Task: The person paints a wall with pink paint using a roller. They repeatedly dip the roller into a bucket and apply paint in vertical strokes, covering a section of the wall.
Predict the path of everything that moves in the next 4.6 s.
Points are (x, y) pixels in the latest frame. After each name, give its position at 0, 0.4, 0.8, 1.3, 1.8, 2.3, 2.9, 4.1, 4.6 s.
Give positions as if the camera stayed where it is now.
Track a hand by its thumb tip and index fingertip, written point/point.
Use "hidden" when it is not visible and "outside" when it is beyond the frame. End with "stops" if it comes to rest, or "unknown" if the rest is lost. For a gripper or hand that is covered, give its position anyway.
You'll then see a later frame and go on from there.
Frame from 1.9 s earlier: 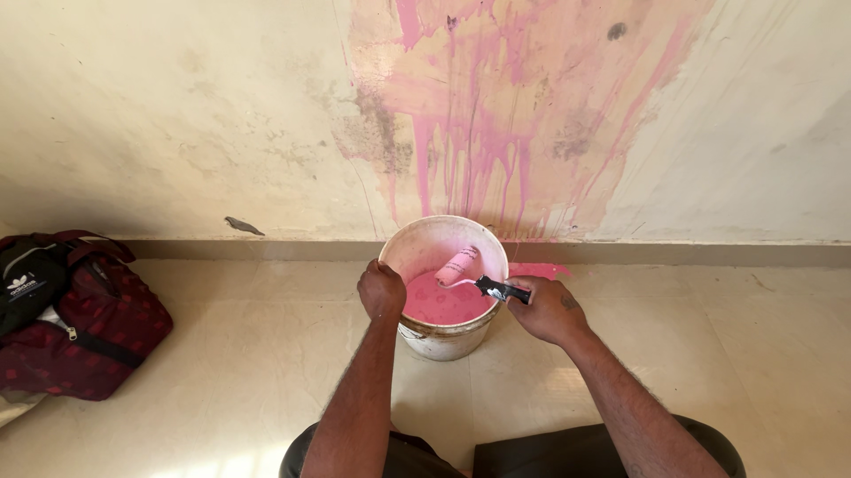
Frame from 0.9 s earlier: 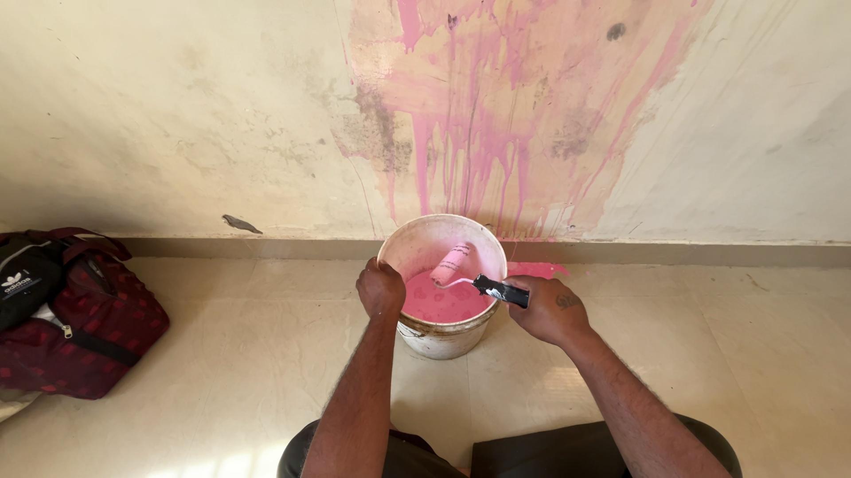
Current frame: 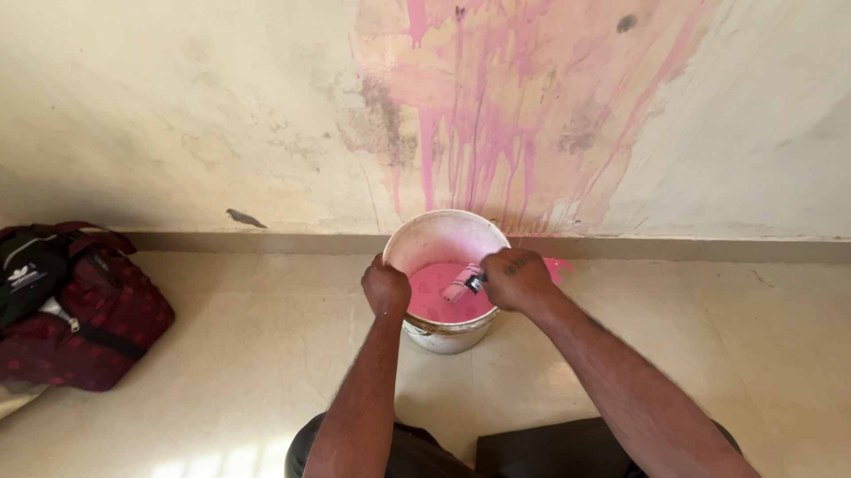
small paint roller with black handle: (469, 283) (436, 289) (455, 295) (485, 330) (446, 302) (473, 292) (456, 305) (486, 283) (491, 278)
white bucket of pink paint: (447, 281) (459, 286) (475, 302) (478, 303) (488, 307) (482, 305) (466, 291) (452, 283) (448, 283)
left hand: (387, 263)/(388, 258) (395, 275)/(390, 260) (410, 288)/(406, 269) (414, 287)/(409, 269) (424, 288)/(420, 267) (415, 290)/(412, 268) (403, 277)/(397, 258) (389, 265)/(389, 255) (388, 265)/(388, 258)
right hand: (486, 287)/(492, 279) (449, 301)/(451, 299) (480, 305)/(471, 302) (503, 332)/(504, 326) (456, 306)/(462, 308) (488, 301)/(491, 300) (478, 325)/(479, 319) (529, 337)/(531, 304) (532, 336)/(536, 305)

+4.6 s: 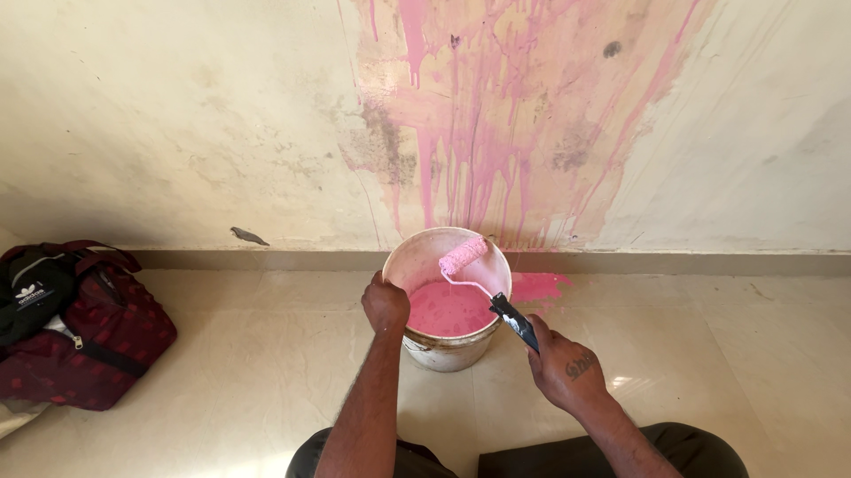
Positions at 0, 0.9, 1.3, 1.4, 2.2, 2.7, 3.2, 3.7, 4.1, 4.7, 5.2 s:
small paint roller with black handle: (489, 293) (491, 286) (493, 287) (494, 289) (495, 285) (495, 284) (498, 269) (498, 251) (496, 288) (502, 286) (504, 307)
right hand: (531, 351)/(535, 319) (520, 323)/(540, 341) (523, 323)/(533, 345) (520, 323)/(535, 347) (521, 317)/(528, 339) (522, 317)/(531, 339) (528, 308)/(531, 329) (535, 295)/(532, 317) (523, 322)/(525, 343) (530, 323)/(529, 343) (532, 336)/(533, 361)

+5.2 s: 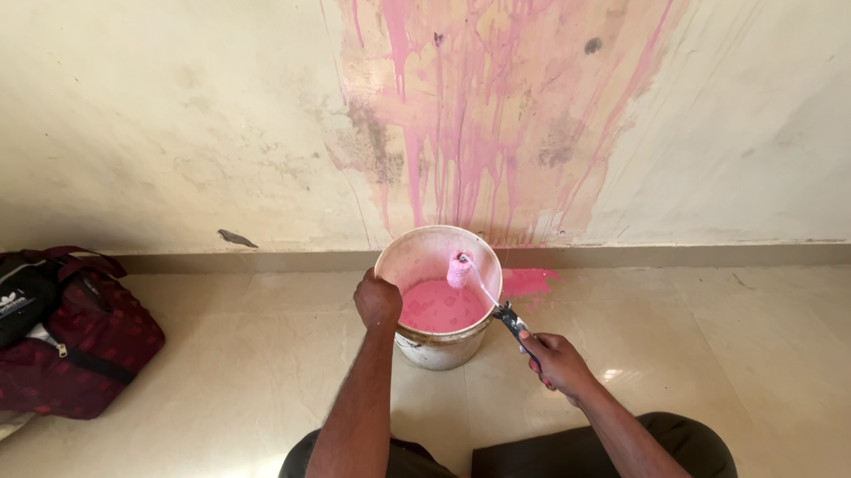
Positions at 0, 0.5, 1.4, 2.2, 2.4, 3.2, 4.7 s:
small paint roller with black handle: (495, 303) (499, 297) (497, 276) (496, 277) (505, 252) (493, 289) (489, 309)
right hand: (522, 331)/(524, 355) (528, 329)/(526, 351) (531, 315)/(527, 337) (525, 315)/(522, 336) (541, 299)/(530, 317) (523, 322)/(520, 343) (518, 338)/(519, 360)

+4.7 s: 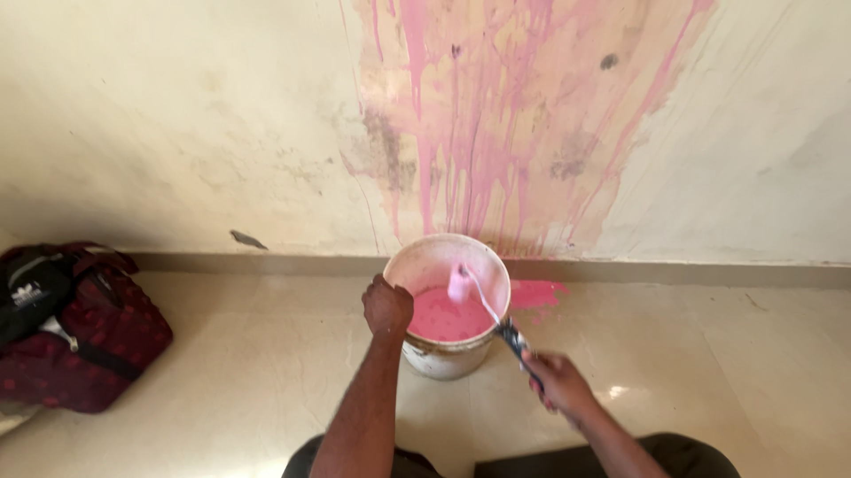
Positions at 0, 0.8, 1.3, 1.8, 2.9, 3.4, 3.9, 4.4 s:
small paint roller with black handle: (496, 320) (541, 91) (578, 3) (539, 166) (487, 300) (481, 295) (496, 286) (475, 304)
right hand: (524, 350)/(524, 373) (530, 168)/(550, 147) (562, 54)/(584, 31) (541, 233)/(557, 208) (539, 328)/(535, 301) (534, 325)/(533, 309) (542, 324)/(545, 300) (517, 325)/(521, 321)

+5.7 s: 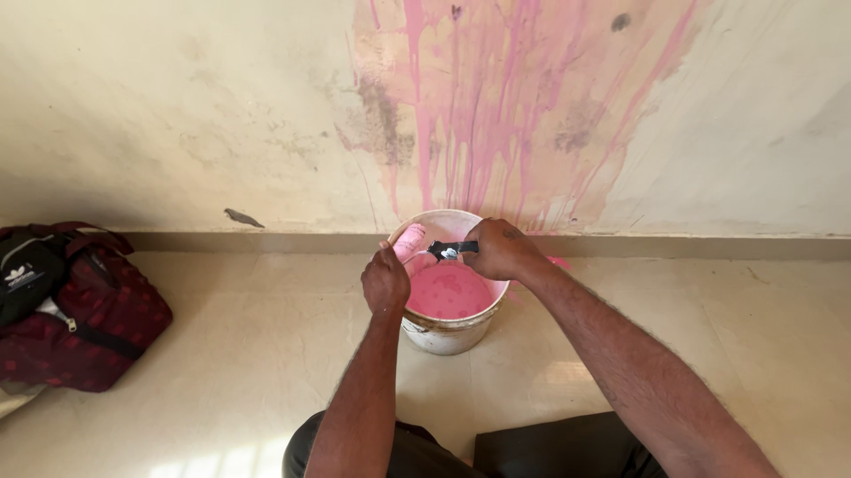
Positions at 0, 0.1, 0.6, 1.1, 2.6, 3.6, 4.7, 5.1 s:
small paint roller with black handle: (433, 250) (432, 254) (430, 257) (448, 257) (513, 62) (447, 282) (432, 268) (428, 282)
right hand: (470, 258)/(476, 259) (465, 263)/(472, 266) (465, 270)/(468, 267) (485, 276)/(490, 270) (511, 136)/(536, 108) (488, 308)/(488, 297) (472, 279)/(469, 271) (453, 295)/(455, 291)

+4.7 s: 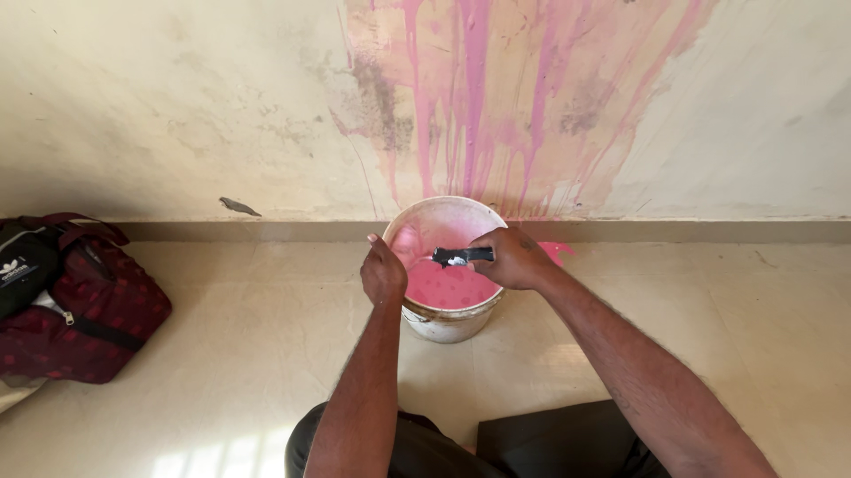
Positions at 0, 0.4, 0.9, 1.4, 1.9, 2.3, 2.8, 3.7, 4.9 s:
small paint roller with black handle: (433, 256) (429, 270) (534, 229) (559, 279) (510, 265) (508, 259) (544, 205) outside (547, 202)
white bucket of pink paint: (447, 270) (447, 269) (442, 269) (420, 283) (420, 283) (421, 282) (420, 281) (421, 281) (441, 287)
left hand: (373, 235)/(384, 244) (372, 236)/(385, 249) (379, 242)/(384, 254) (355, 246)/(360, 262) (355, 248)/(360, 264) (357, 247)/(360, 260) (358, 245)/(362, 259) (360, 243)/(362, 256) (377, 255)/(381, 269)
right hand: (474, 267)/(471, 259) (455, 283)/(457, 279) (562, 276)/(567, 259) (572, 301)/(576, 306) (513, 283)/(519, 288) (507, 279)/(512, 285) (556, 233)/(562, 233) (684, 17)/outside (545, 255)/(557, 239)

